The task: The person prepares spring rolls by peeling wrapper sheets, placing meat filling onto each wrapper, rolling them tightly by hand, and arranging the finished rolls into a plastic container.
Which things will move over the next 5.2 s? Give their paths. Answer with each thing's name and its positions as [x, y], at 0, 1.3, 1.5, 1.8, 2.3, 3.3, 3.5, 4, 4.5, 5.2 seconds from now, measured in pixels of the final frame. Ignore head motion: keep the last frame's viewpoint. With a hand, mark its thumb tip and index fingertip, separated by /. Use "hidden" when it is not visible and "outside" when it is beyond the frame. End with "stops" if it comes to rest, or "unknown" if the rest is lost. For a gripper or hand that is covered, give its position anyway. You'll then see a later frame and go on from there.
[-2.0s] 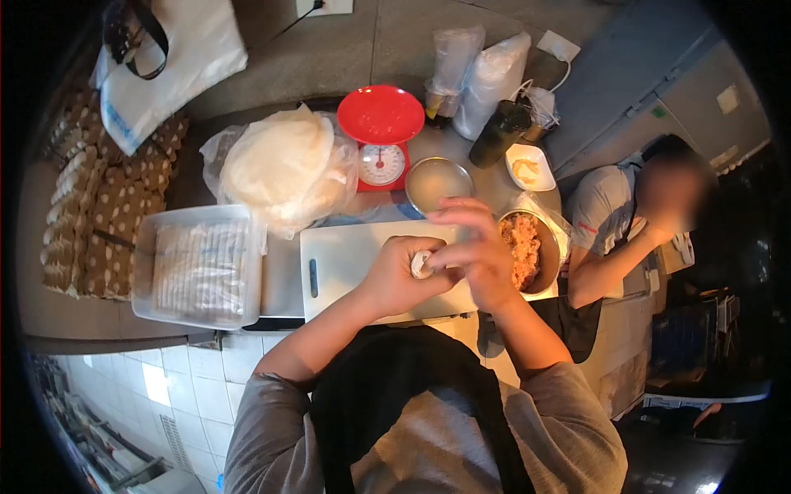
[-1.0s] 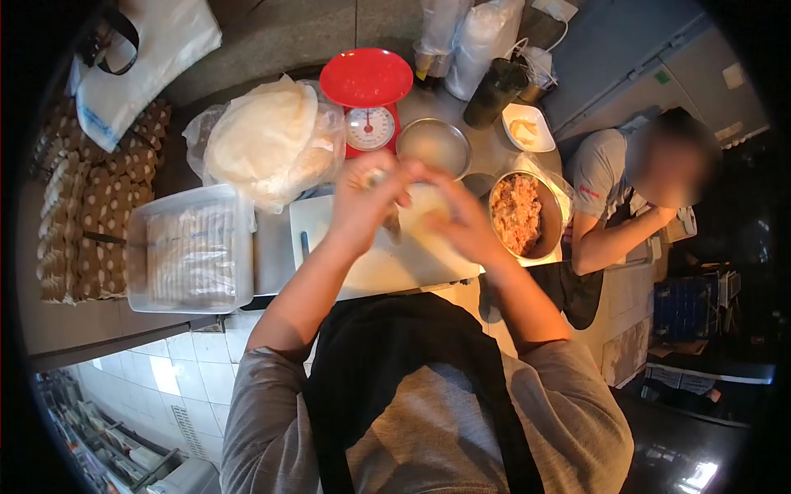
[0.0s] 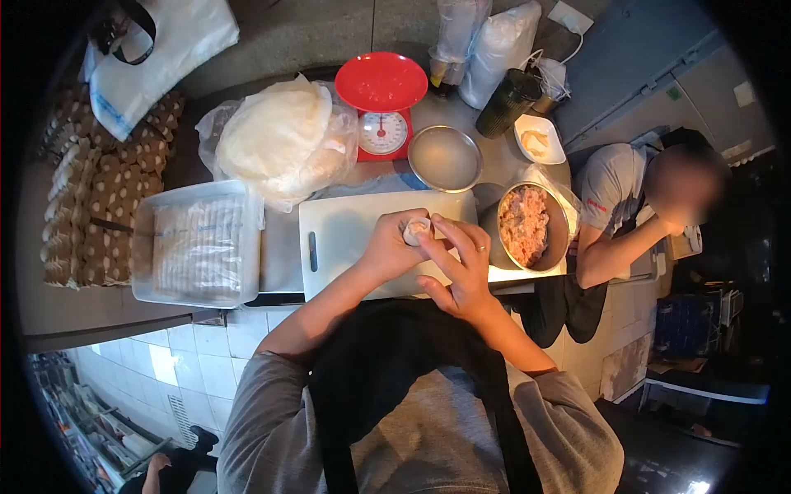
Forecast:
rolled spring roll: [417, 231] [425, 246] [422, 234] [410, 240] [399, 245] [354, 255] [215, 235] [142, 246] [151, 245] [154, 247]
left hand: [443, 242]/[429, 241] [451, 251]/[435, 251] [446, 230]/[437, 232] [452, 221]/[433, 225] [336, 236]/[322, 228] [202, 276]/[198, 269] [159, 291]/[157, 285] [122, 297]/[118, 293] [151, 278]/[154, 278] [164, 247]/[160, 239]
right hand: [418, 277]/[422, 241] [464, 290]/[439, 252] [420, 285]/[418, 241] [418, 264]/[417, 233] [437, 257]/[429, 229] [354, 256]/[345, 247] [218, 234]/[216, 225] [146, 256]/[142, 258] [158, 230]/[152, 232] [252, 169]/[244, 152]

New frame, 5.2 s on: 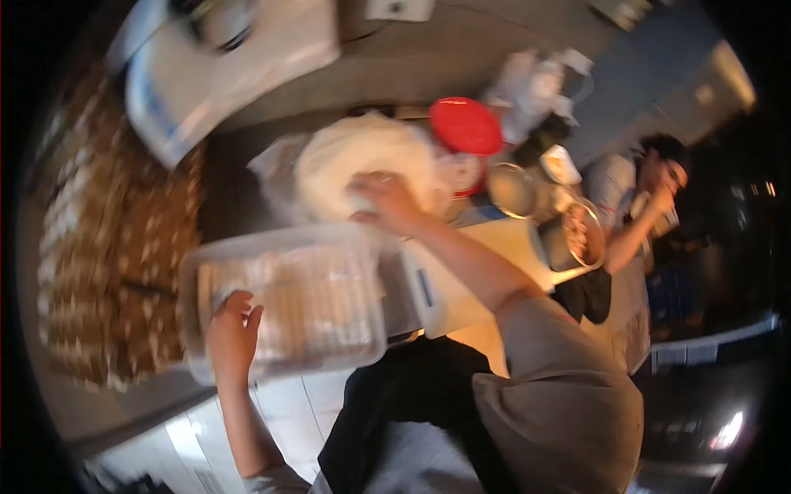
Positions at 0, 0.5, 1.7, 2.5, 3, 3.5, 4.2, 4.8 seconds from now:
thin round wrapper sheet: [365, 167] [369, 164] [438, 116] [517, 269] [489, 272] [486, 271] [483, 266] [482, 266]
left hand: [257, 310]/[247, 301] [420, 277]/[414, 271] [462, 278]/[444, 263] [491, 268]/[484, 255] [464, 282]/[446, 266] [453, 264]/[456, 244] [458, 292]/[450, 257] [438, 250]/[436, 236]
right hand: [359, 210]/[352, 190] [383, 172]/[379, 143] [472, 85]/[462, 88] [548, 257]/[547, 249] [522, 272]/[529, 250] [520, 250]/[519, 244] [531, 254]/[528, 245] [542, 263]/[536, 253]

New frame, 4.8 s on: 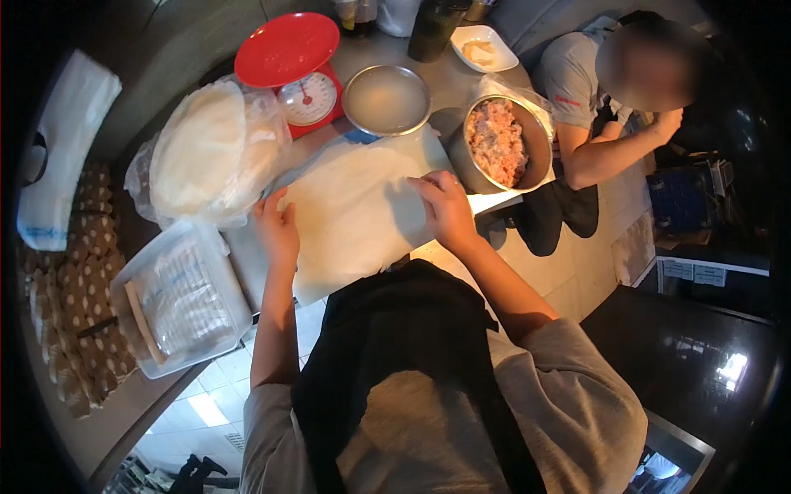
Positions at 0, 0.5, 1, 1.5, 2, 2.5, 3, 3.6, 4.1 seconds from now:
portion of minced meat filling: hidden hidden hidden hidden [535, 148] [513, 130] [546, 114] [283, 45] [292, 41]
left hand: [292, 206]/[284, 192] [480, 166]/[460, 138] [479, 154]/[458, 126] [481, 152]/[459, 129] [483, 154]/[457, 131] [344, 239]/[325, 220] [289, 248]/[273, 232] [298, 244]/[275, 229] [302, 242]/[282, 225]
right hand: [429, 196]/[413, 186] [502, 165]/[488, 147] [497, 148]/[497, 122] [502, 163]/[496, 143] [545, 128]/[552, 119] [503, 147]/[506, 126] [537, 90]/[541, 90] [277, 48]/[282, 26] [486, 57]/[487, 42]

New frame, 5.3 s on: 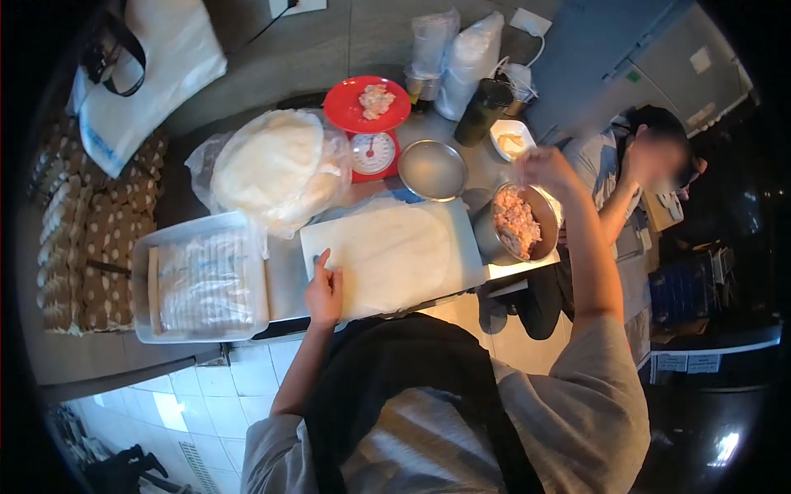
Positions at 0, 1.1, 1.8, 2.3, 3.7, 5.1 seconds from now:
portion of minced meat filling: [376, 100] [376, 100] [357, 104] [394, 248] [392, 251] [372, 255]
left hand: [339, 270]/[326, 252] [334, 265]/[319, 248] [334, 264]/[319, 248] [396, 263]/[395, 237] [379, 257]/[381, 249] [363, 270]/[363, 257]
right hand: [517, 166]/[515, 166] [380, 73]/[374, 69] [353, 122]/[348, 110] [402, 263]/[394, 253] [409, 250]/[408, 243] [383, 263]/[381, 257]

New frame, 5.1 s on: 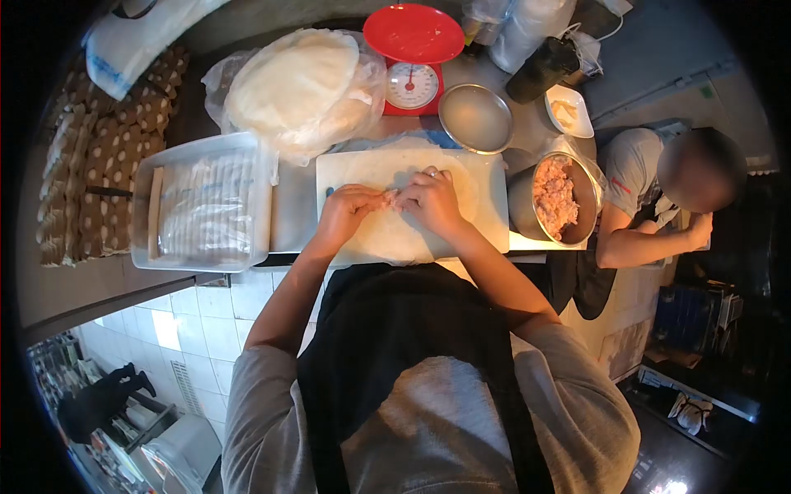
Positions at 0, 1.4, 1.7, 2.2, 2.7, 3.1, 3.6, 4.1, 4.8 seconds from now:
portion of minced meat filling: [392, 198] [429, 199] [432, 198] [451, 199] [426, 198] [420, 199] [387, 200] [408, 202] [439, 197]
left hand: [378, 213]/[382, 198] [420, 210]/[427, 194] [432, 208]/[439, 193] [440, 204]/[447, 182] [399, 210]/[405, 191] [377, 208]/[380, 193] [363, 215]/[364, 195] [387, 210]/[389, 194] [443, 209]/[449, 191]
right hand: [402, 208]/[402, 202] [449, 206]/[452, 196] [449, 210]/[451, 194] [462, 212]/[463, 196] [447, 210]/[445, 193] [462, 208]/[458, 191] [392, 208]/[389, 203] [423, 208]/[423, 205] [467, 209]/[469, 191]

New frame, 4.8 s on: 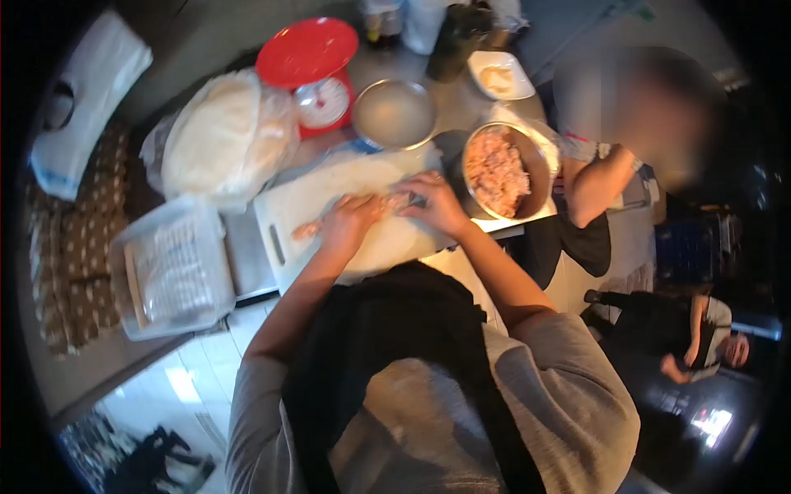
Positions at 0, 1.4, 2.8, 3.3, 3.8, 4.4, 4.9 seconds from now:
thin round wrapper sheet: [365, 220] [365, 220] [365, 220] [365, 220] [365, 220] [345, 226] [339, 201]
portion of minced meat filling: [371, 207] [348, 218] [341, 219] [346, 220] [343, 223] [335, 224] hidden
left hand: [379, 218]/[380, 198] [315, 241]/[313, 219] [385, 216]/[384, 200] [317, 242]/[315, 226] [306, 253]/[299, 224] [287, 252]/[275, 229] [345, 246]/[343, 219]
right hand: [403, 211]/[400, 192] [399, 211]/[390, 194] [395, 213]/[389, 196] [401, 212]/[394, 195] [413, 210]/[404, 191] [395, 264]/[385, 258] [369, 180]/[367, 173]

